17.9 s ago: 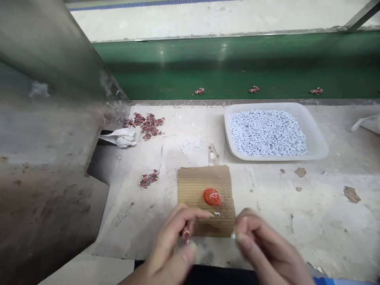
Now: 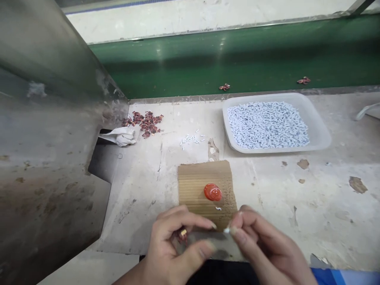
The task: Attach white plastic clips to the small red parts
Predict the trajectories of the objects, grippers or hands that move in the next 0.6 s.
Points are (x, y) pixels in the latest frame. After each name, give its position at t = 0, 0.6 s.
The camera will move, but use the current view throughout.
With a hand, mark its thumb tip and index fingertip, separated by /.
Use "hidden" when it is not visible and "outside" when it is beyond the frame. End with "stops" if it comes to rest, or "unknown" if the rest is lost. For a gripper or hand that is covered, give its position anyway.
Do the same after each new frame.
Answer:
small bunch of red parts: (183, 234) (165, 205)
white plastic clip: (227, 230) (229, 203)
left hand: (211, 246)/(211, 230) (171, 210)/(172, 202)
right hand: (233, 224)/(229, 237) (233, 209)/(233, 209)

